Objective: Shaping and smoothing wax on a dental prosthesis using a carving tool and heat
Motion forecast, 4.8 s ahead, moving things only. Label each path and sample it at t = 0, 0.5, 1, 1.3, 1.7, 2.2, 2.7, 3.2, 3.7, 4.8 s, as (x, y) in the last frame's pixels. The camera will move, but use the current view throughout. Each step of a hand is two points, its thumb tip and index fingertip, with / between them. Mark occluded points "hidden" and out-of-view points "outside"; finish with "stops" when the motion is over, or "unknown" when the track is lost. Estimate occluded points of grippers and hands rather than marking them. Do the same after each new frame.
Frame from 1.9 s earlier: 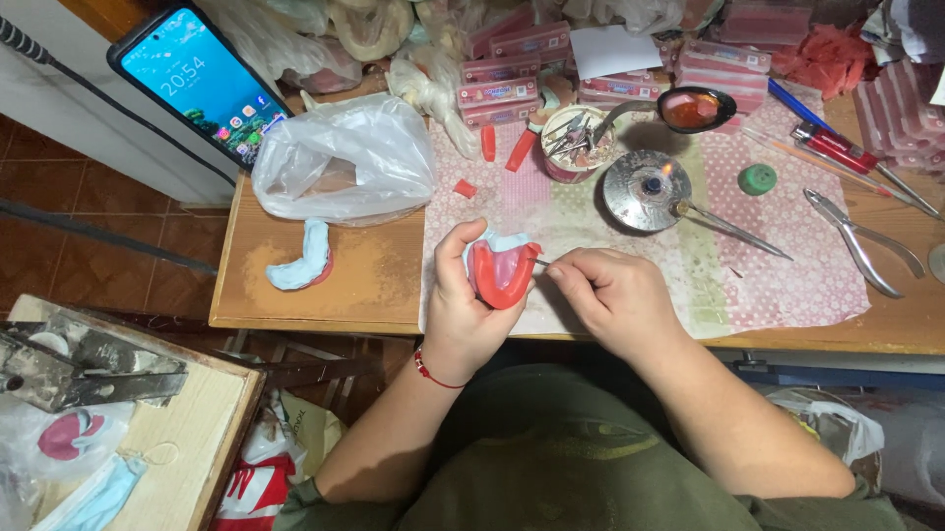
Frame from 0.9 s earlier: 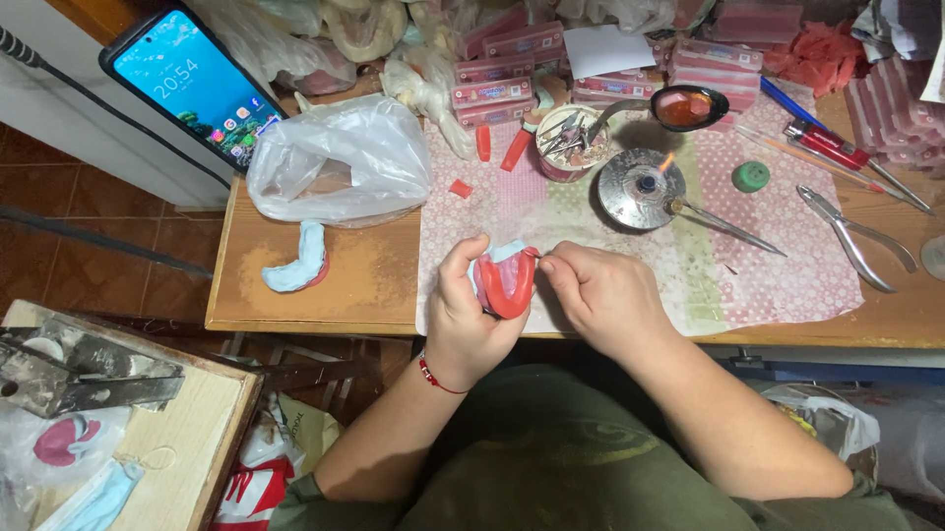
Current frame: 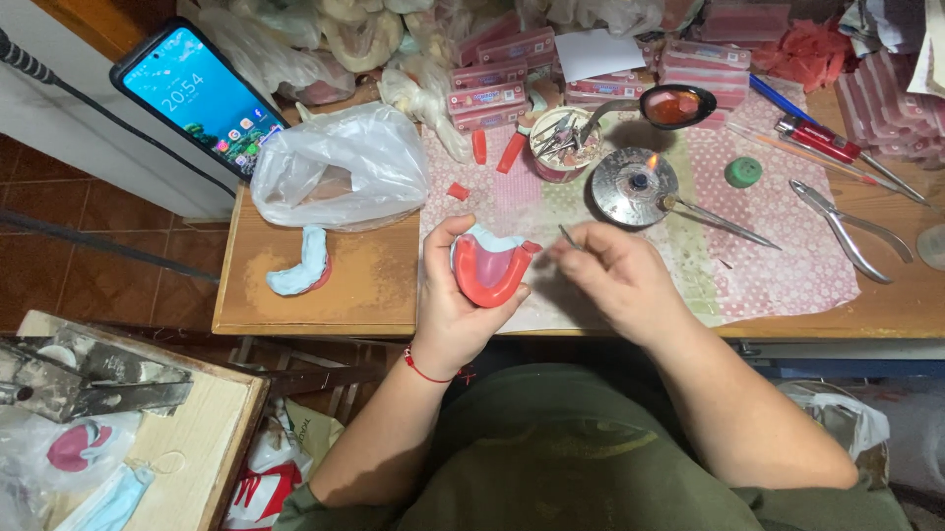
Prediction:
dental cast with red wax rim: (490, 267) (500, 282) (483, 273) (482, 271) (475, 261) (386, 223) (450, 245) (514, 246) (520, 245) (522, 248)
metal wax carving tool: (569, 237) (568, 231) (780, 111) (748, 91) (759, 80) (794, 65) (691, 154) (590, 241) (563, 238) (555, 239)
left hand: (522, 290)/(464, 224) (524, 293)/(471, 243) (519, 295)/(457, 231) (519, 292)/(457, 230) (512, 282)/(449, 223) (419, 262)/(336, 195) (481, 293)/(440, 191) (530, 299)/(541, 195) (525, 289)/(544, 199) (519, 278)/(547, 205)
right hand: (554, 250)/(548, 258) (540, 239)/(531, 243) (738, 118)/(742, 119) (702, 100)/(714, 95) (712, 78)/(748, 106) (749, 86)/(759, 50) (660, 246)/(671, 227) (603, 258)/(598, 234) (582, 255)/(566, 240) (585, 257)/(563, 246)

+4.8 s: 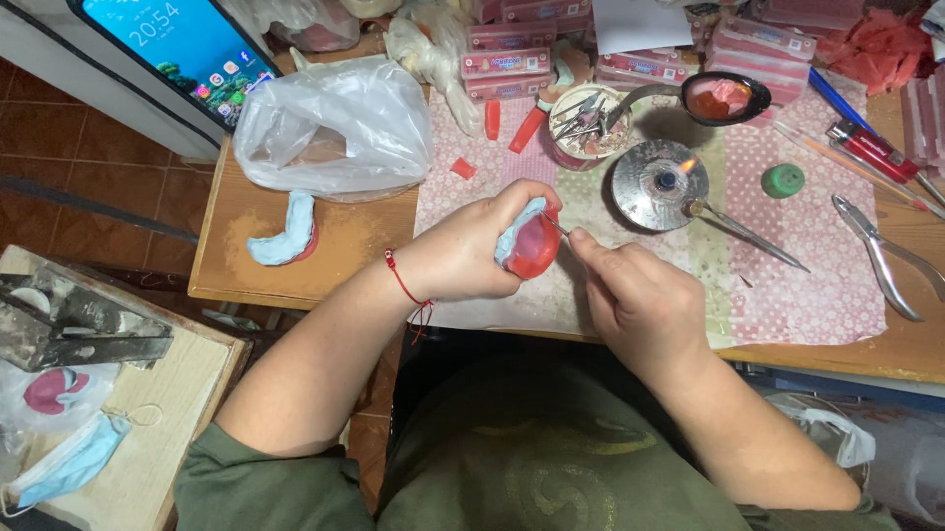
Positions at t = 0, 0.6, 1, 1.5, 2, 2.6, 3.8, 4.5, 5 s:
metal wax carving tool: (565, 235) (563, 238) (560, 238) (559, 244) (545, 245) hidden (562, 247) stops
left hand: (520, 273)/(562, 195) (518, 274)/(560, 195) (517, 273)/(558, 197) (515, 274)/(559, 195) (515, 276)/(555, 200) (513, 280)/(551, 207) (515, 284)/(554, 210) (516, 281)/(548, 214) (514, 280)/(553, 202)
right hand: (596, 259)/(574, 244) (598, 263)/(581, 253) (599, 268)/(581, 258) (600, 275)/(580, 258) (550, 251)/(536, 239) (779, 158)/(756, 137) (601, 281)/(579, 249) (591, 265)/(570, 238) (587, 261)/(583, 258)

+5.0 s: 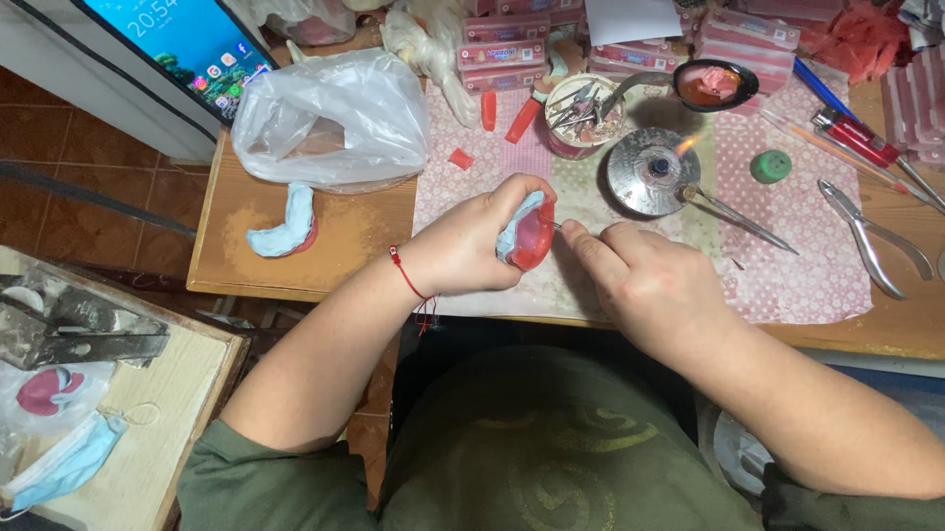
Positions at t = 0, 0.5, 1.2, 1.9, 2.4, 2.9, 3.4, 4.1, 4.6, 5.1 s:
dental cast with red wax rim: (526, 232) (526, 232) (527, 235) (532, 235) (537, 236) (542, 232) (514, 196) (436, 158) (454, 169) (480, 174)
metal wax carving tool: (558, 226) (556, 237) (556, 250) (559, 258) (564, 260) (561, 266) (602, 247) (530, 243) (806, 66) (857, 57)
curved pink wax strip: hidden hidden hidden hidden hidden (554, 239) (540, 272) (515, 252) (741, 76) (720, 76)
left hand: (516, 264)/(553, 187) (516, 267)/(553, 188) (518, 269)/(556, 192) (527, 255)/(559, 191) (535, 242)/(559, 193) (537, 247)/(558, 188) (527, 240)/(522, 152) (480, 188)/(423, 99) (495, 201)/(452, 120) (511, 214)/(469, 132)
right hand: (588, 243)/(583, 240) (594, 255)/(577, 249) (577, 267)/(563, 258) (578, 264)/(559, 256) (583, 262)/(559, 256) (584, 274)/(567, 267) (594, 262)/(604, 250) (531, 264)/(535, 249) (768, 87)/(787, 71) (801, 54)/(823, 58)

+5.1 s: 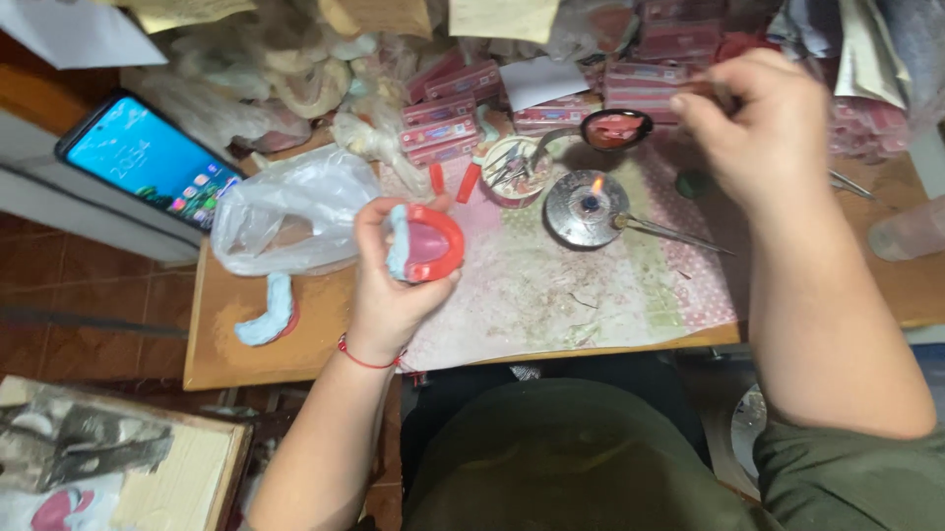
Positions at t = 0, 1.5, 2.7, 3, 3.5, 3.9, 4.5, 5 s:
dental cast with red wax rim: (424, 243) (470, 275) (475, 294) (478, 294) (480, 294) (477, 290) stops
metal wax carving tool: (721, 91) (527, 246) (496, 271) (498, 271) (502, 275) (503, 278) (506, 284) (504, 288)
left hand: (459, 271)/(407, 212) (488, 316)/(463, 226) (477, 322)/(481, 254) (477, 323)/(484, 250) (478, 323)/(489, 254) (477, 322)/(487, 251) (490, 325)/(484, 248) (487, 324)/(478, 245)
right hand: (677, 96)/(695, 96) (544, 255)/(521, 253) (494, 334)/(531, 286) (492, 330)/(536, 287) (494, 326)/(541, 290) stops

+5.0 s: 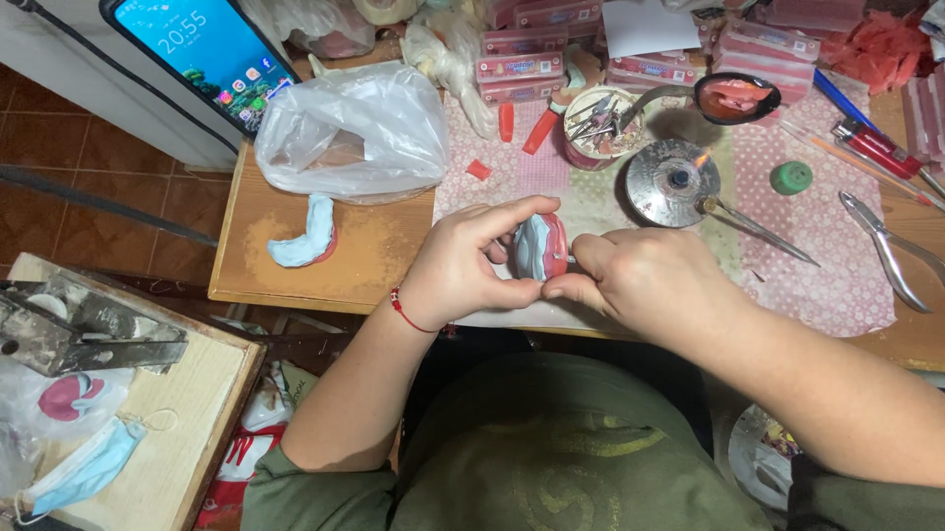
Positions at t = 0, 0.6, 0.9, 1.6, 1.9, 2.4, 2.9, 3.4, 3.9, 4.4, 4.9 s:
dental cast with red wax rim: (540, 248) (542, 246) (540, 242) (532, 230) (539, 226) (540, 233) (535, 229) (531, 222) (504, 198) (480, 190) (480, 193)
metal wax carving tool: (569, 258) (570, 251) (570, 254) (562, 249) (567, 245) (567, 242) (564, 244) (575, 253) (586, 263) (597, 272) (547, 257)
curved pink wax strip: hidden hidden hidden hidden hidden hidden hidden hidden (571, 237) (547, 248) (614, 191)
left hand: (543, 293)/(552, 206) (546, 289)/(546, 212) (546, 285)/(544, 210) (543, 269)/(534, 195) (545, 274)/(540, 187) (543, 285)/(538, 195) (540, 276)/(533, 192) (536, 265)/(524, 187) (512, 223)/(491, 153) (488, 218)/(467, 144) (488, 227)/(466, 146)
right hand: (550, 290)/(602, 274) (560, 288)/(604, 266) (559, 286)/(604, 268) (551, 263)/(598, 260) (558, 259)/(600, 257) (559, 271)/(606, 259) (554, 260)/(598, 256) (545, 247)/(590, 255) (563, 263)/(599, 266) (581, 295)/(648, 294) (554, 274)/(543, 245)

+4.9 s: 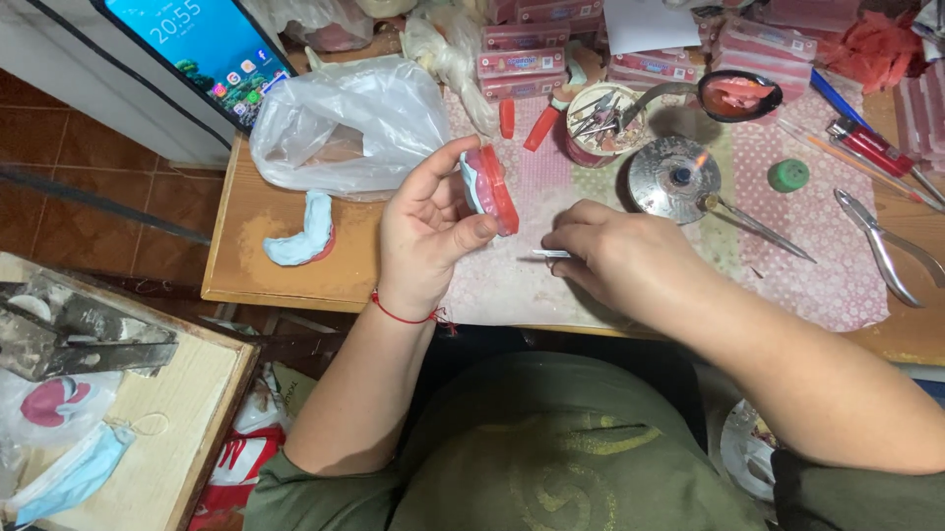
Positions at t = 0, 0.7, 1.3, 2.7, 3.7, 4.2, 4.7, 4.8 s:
dental cast with red wax rim: (489, 190) (494, 194) (515, 207) (516, 217) (509, 202) (467, 176) (476, 182) (485, 181)
metal wax carving tool: (552, 255) (819, 79) (889, 71) (540, 208) (535, 247) (534, 264) (581, 247) hidden
curved pink wax strip: (620, 189) (742, 85) (746, 95) stops
left hand: (497, 225)/(473, 143) (502, 230)/(478, 146) (522, 236)/(512, 163) (525, 240)/(511, 178) (508, 221)/(493, 165) (460, 196)/(438, 129) (471, 199)/(452, 129) (479, 213)/(462, 143)
right hand: (559, 272)/(548, 243) (760, 84)/(775, 76) (843, 68)/(836, 68) (519, 276)/(583, 220) (672, 179)/(698, 198) (543, 278)/(538, 262) (596, 265)/(603, 237) (710, 176)/(700, 161)

